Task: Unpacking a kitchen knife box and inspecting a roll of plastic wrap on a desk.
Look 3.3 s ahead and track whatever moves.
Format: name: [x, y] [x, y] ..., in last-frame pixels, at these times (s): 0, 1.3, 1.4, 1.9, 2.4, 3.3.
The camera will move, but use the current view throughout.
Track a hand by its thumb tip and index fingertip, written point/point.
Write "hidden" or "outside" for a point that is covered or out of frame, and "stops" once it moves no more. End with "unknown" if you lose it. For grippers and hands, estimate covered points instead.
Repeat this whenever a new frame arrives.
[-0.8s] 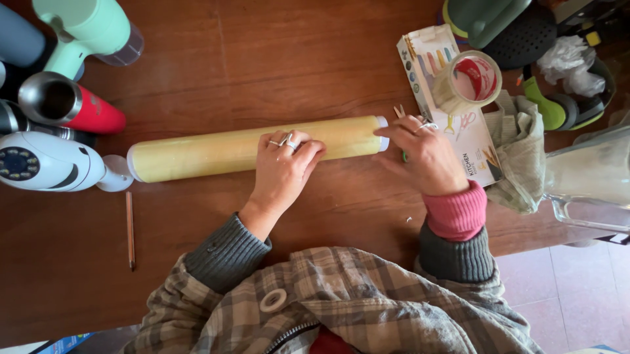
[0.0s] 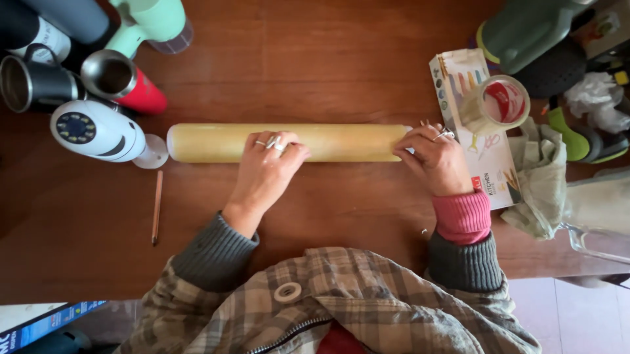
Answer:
roll of yellowish plastic wrap: [290, 143] [290, 142] [291, 143] [287, 143] [296, 159] [311, 168]
left hand: [310, 151]/[305, 151] [180, 149]/[180, 150] [179, 147]/[178, 150] [179, 153]/[176, 158] [186, 180]/[186, 182] [196, 173]/[191, 181]
right hand: [397, 153]/[397, 151] [402, 151]/[402, 150] [403, 150]/[402, 149] [399, 151]/[402, 151] [411, 166]/[413, 165] [436, 164]/[435, 156]

